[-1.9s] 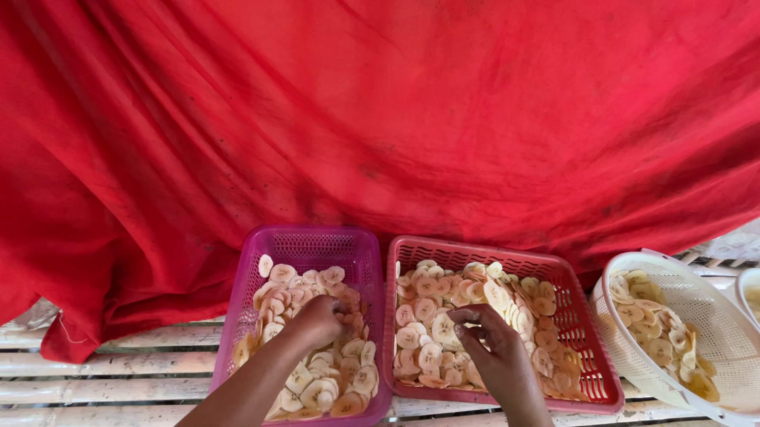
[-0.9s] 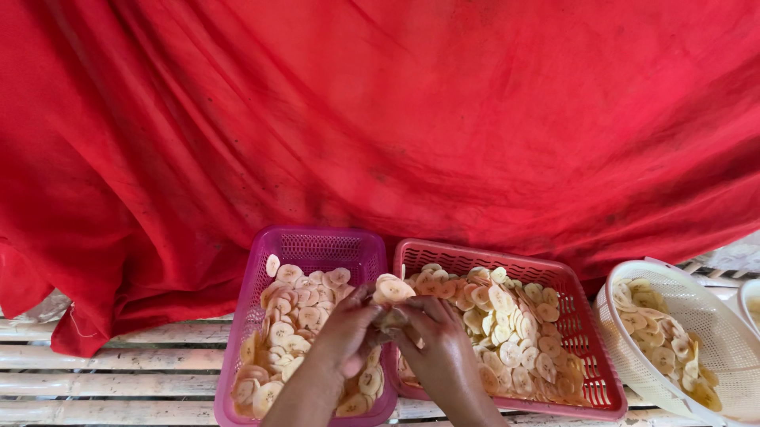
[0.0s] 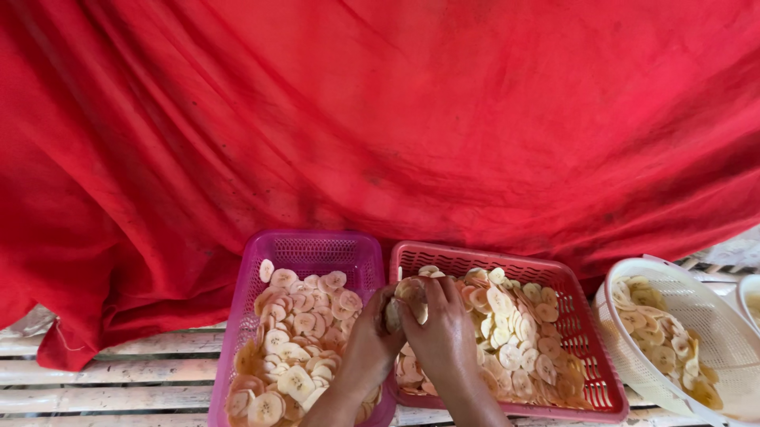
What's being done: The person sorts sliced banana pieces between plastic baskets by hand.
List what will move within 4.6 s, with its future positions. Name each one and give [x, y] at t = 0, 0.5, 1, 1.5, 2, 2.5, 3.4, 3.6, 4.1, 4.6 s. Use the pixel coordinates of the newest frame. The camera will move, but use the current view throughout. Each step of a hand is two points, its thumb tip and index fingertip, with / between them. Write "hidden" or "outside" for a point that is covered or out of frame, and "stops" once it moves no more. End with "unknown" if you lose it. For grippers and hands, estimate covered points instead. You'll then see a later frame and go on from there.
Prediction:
left hand: [412, 322]/[408, 286] [383, 307]/[385, 286] [384, 304]/[394, 283] [390, 303]/[394, 287] [402, 314]/[404, 294] [403, 314]/[404, 294] [410, 317]/[412, 297] [412, 317]/[412, 296] [414, 321]/[412, 300] [394, 305]/[399, 294]
right hand: [405, 304]/[421, 281] [465, 292]/[463, 287] [410, 322]/[407, 304] [470, 297]/[473, 284] [420, 317]/[418, 291] [446, 304]/[442, 287] [451, 299]/[448, 294] [454, 305]/[452, 299] [436, 317]/[432, 299] [422, 336]/[426, 314]

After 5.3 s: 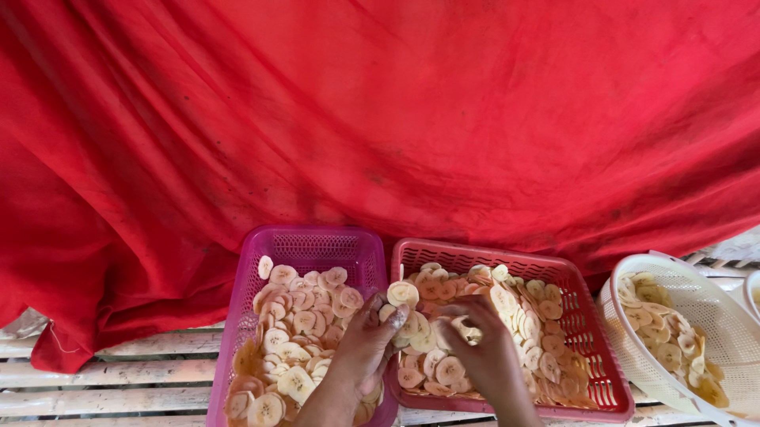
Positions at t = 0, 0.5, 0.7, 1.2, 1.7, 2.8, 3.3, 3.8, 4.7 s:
clump of banana slices: [405, 312] [400, 311] [409, 317] [409, 316] [408, 315] [416, 326] [417, 324] [411, 331] [403, 323]
left hand: [402, 311]/[401, 297] [385, 310]/[399, 294] [395, 324]/[398, 299] [418, 342]/[412, 291] [421, 341]/[414, 290] [409, 325]/[422, 318] [413, 317]/[421, 317] [418, 326]/[425, 314] [395, 304]/[405, 282]
right hand: [440, 324]/[442, 309] [414, 336]/[414, 315] [438, 316]/[431, 304] [428, 333]/[430, 318] [477, 312]/[479, 301] [425, 325]/[426, 297] [460, 318]/[454, 304] [469, 315]/[469, 304] [474, 281]/[474, 274]

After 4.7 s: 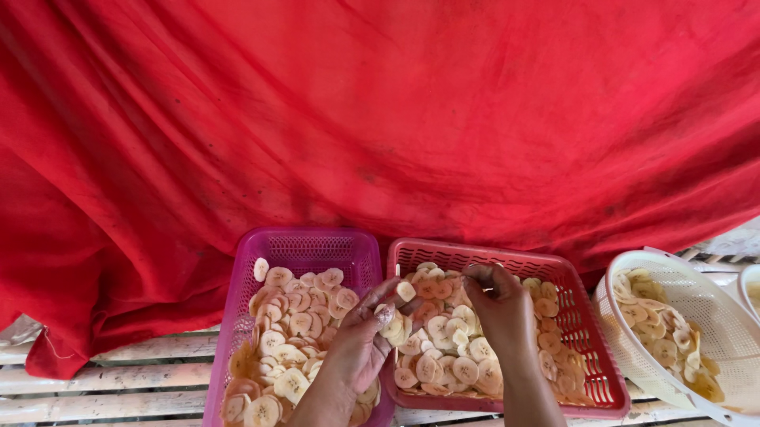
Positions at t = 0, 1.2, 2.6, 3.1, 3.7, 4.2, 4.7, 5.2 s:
clump of banana slices: [397, 323] [400, 319] [406, 315] [415, 319] [415, 318] [412, 305] [400, 302] [416, 311]
left hand: [388, 305]/[398, 283] [398, 333]/[395, 279] [395, 320]/[387, 274] [406, 324]/[386, 277] [408, 324]/[401, 287] [400, 320]/[401, 298] [393, 309]/[398, 292] [409, 321]/[410, 291]
right hand: [466, 280]/[467, 273] [457, 293]/[458, 276] [419, 318]/[414, 300] [418, 307]/[416, 296] [447, 290]/[453, 265] [426, 314]/[421, 299] [432, 310]/[428, 290] [425, 310]/[423, 295]

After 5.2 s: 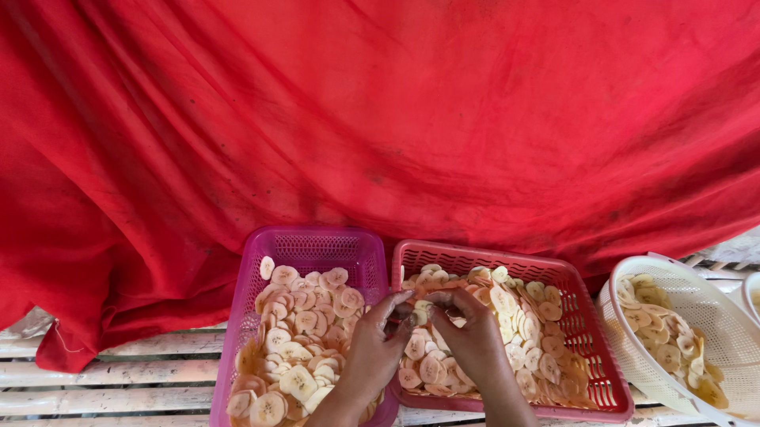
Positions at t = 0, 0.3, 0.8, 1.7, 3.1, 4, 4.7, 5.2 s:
clump of banana slices: hidden hidden hidden [351, 359] [361, 292] [362, 292] [372, 300] [380, 300]
left hand: [415, 322]/[417, 292] [425, 334]/[426, 324] [332, 296]/[345, 273] [321, 392]/[337, 369] [361, 293]/[356, 275] [359, 297]/[355, 277] [373, 303]/[368, 281] [374, 315]/[372, 285]
right hand: [431, 311]/[429, 296] [468, 298]/[471, 288] [494, 297]/[486, 291] [463, 311]/[456, 306] [395, 319]/[396, 302] [474, 308]/[474, 290] [496, 289]/[486, 299] [496, 301]/[489, 279]

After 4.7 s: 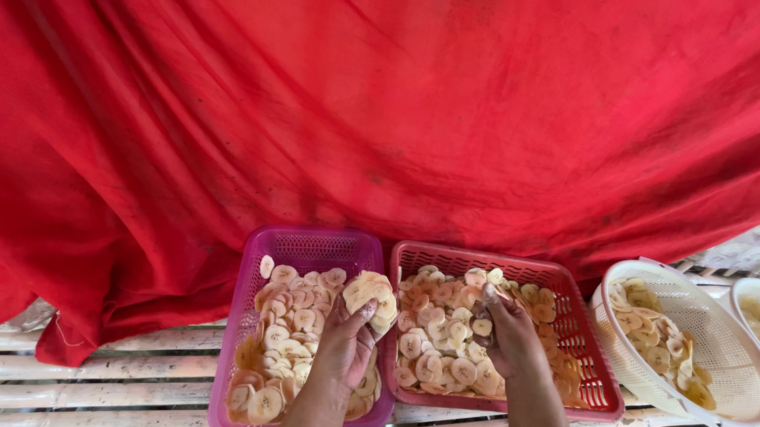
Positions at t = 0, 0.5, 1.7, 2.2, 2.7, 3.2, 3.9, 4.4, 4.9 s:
clump of banana slices: [370, 299] [379, 299] [390, 304] [397, 312] [405, 316] [404, 313] [402, 313] [397, 310] [396, 306]
left hand: [371, 302]/[367, 281] [373, 314]/[371, 284] [398, 323]/[388, 288] [405, 325]/[397, 290] [413, 332]/[405, 295] [415, 328]/[405, 293] [412, 324]/[402, 293] [394, 314]/[392, 294] [395, 316]/[392, 294]
right hand: [492, 290]/[482, 300] [492, 302]/[486, 279] [412, 333]/[412, 307] [473, 298]/[467, 279] [435, 323]/[436, 314] [432, 339]/[431, 326] [468, 325]/[475, 313] [466, 310]/[466, 301] [427, 334]/[423, 322]

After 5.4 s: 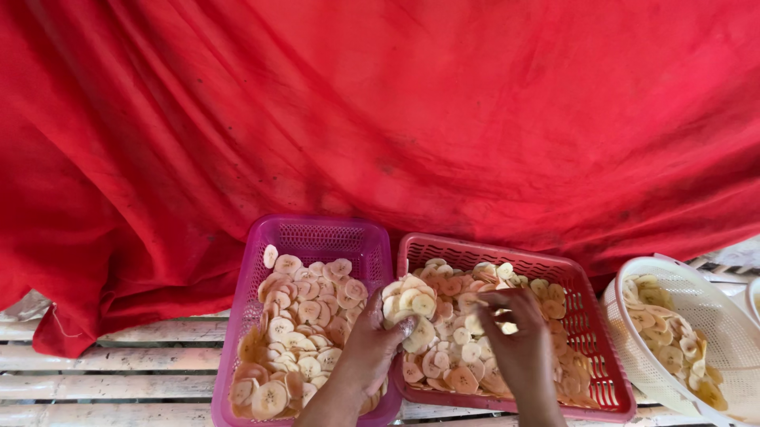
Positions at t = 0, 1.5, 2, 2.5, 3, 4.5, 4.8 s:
left hand: [415, 318]/[407, 288] [415, 318]/[410, 290] [393, 305]/[409, 288] [399, 314]/[413, 290] [406, 315]/[411, 290] [396, 302]/[409, 281] [397, 300]/[412, 282]
right hand: [478, 310]/[479, 297] [436, 340]/[432, 326] [489, 314]/[497, 302] [430, 338]/[441, 324] [495, 322]/[500, 297] [493, 314]/[496, 300] [424, 337]/[428, 320]

